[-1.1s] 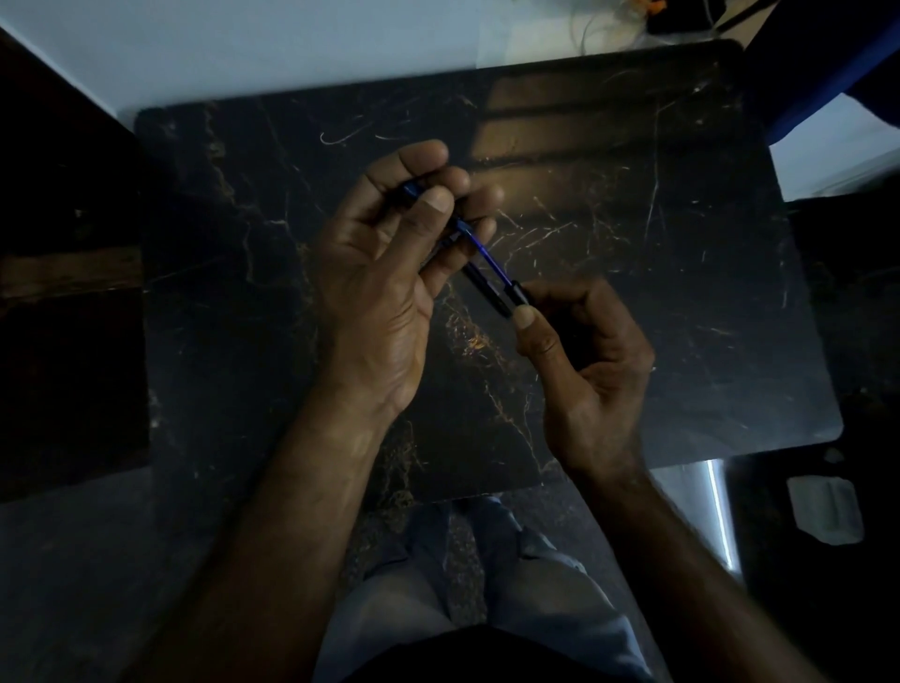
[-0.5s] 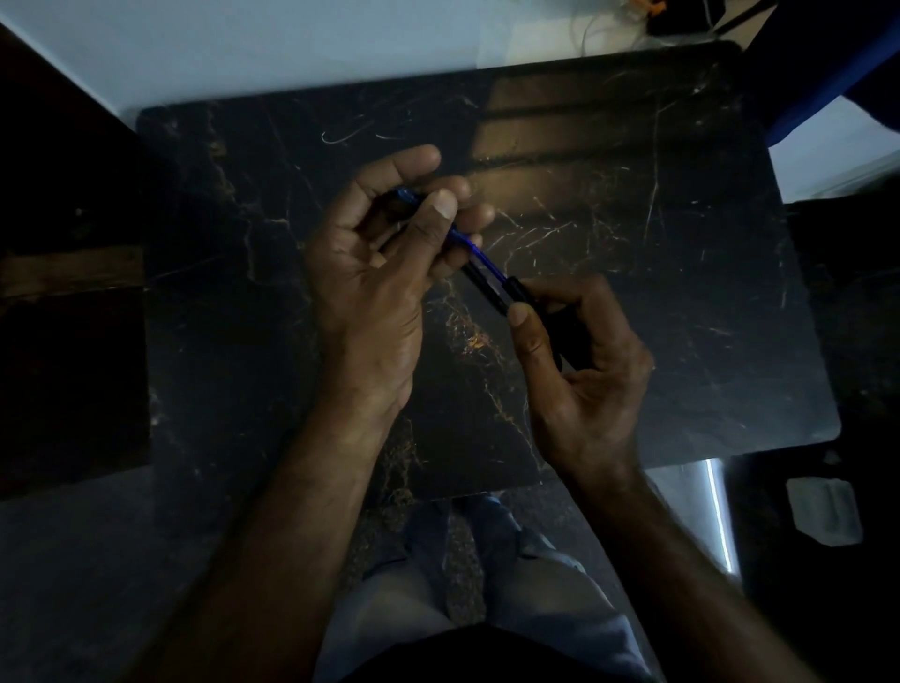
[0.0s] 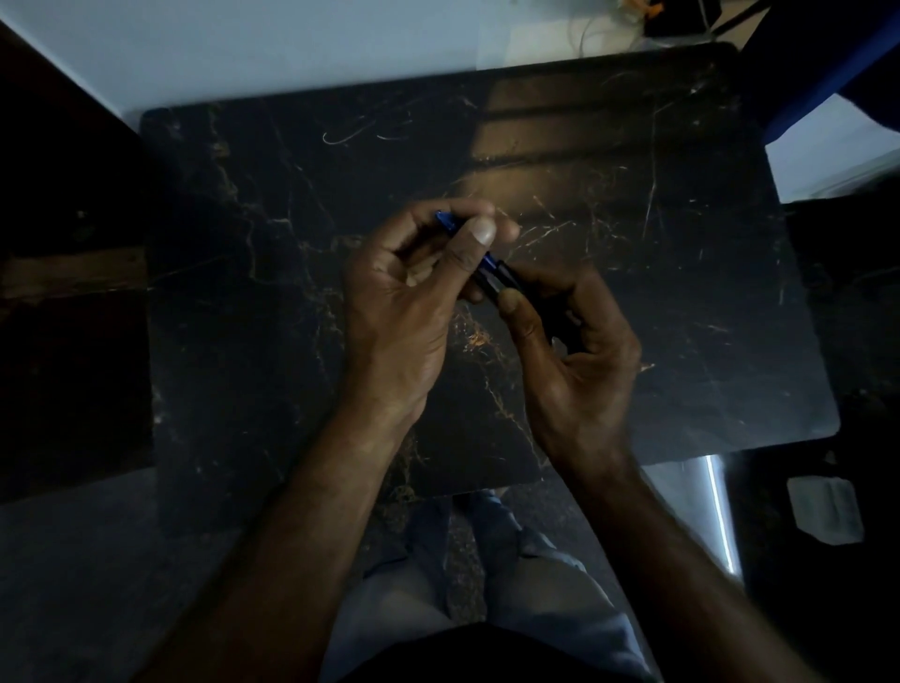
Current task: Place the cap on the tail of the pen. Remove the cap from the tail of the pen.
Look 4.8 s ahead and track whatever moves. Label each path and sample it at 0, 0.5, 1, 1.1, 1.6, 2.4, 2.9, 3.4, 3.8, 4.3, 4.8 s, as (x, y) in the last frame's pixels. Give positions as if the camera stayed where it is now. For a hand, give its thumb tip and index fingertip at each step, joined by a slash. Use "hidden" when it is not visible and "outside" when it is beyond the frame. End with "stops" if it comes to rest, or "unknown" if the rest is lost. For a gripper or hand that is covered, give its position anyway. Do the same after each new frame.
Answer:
black pen with blue tip: (506, 280) (493, 278) (483, 294) (482, 300) (469, 291) (457, 298) (443, 279) (473, 314) (487, 322) (506, 315) (502, 297)
blue pen cap: hidden hidden hidden hidden hidden (382, 314) (382, 314) (402, 311) (425, 301) (417, 232) (440, 189)
left hand: (474, 232)/(481, 221) (466, 260)/(452, 215) (446, 264)/(442, 217) (445, 268)/(445, 222) (433, 258)/(435, 213) (424, 255)/(429, 221) (413, 238)/(423, 214) (419, 322)/(400, 323) (431, 315)/(415, 293) (417, 235)/(429, 233) (441, 204)/(447, 190)
right hand: (513, 298)/(515, 278) (513, 283)/(487, 295) (506, 292)/(481, 330) (507, 294)/(466, 327) (491, 290)/(449, 319) (474, 294)/(436, 329) (453, 279)/(432, 314) (488, 314)/(463, 348) (505, 322)/(475, 353) (516, 329)/(503, 345) (519, 321)/(505, 330)

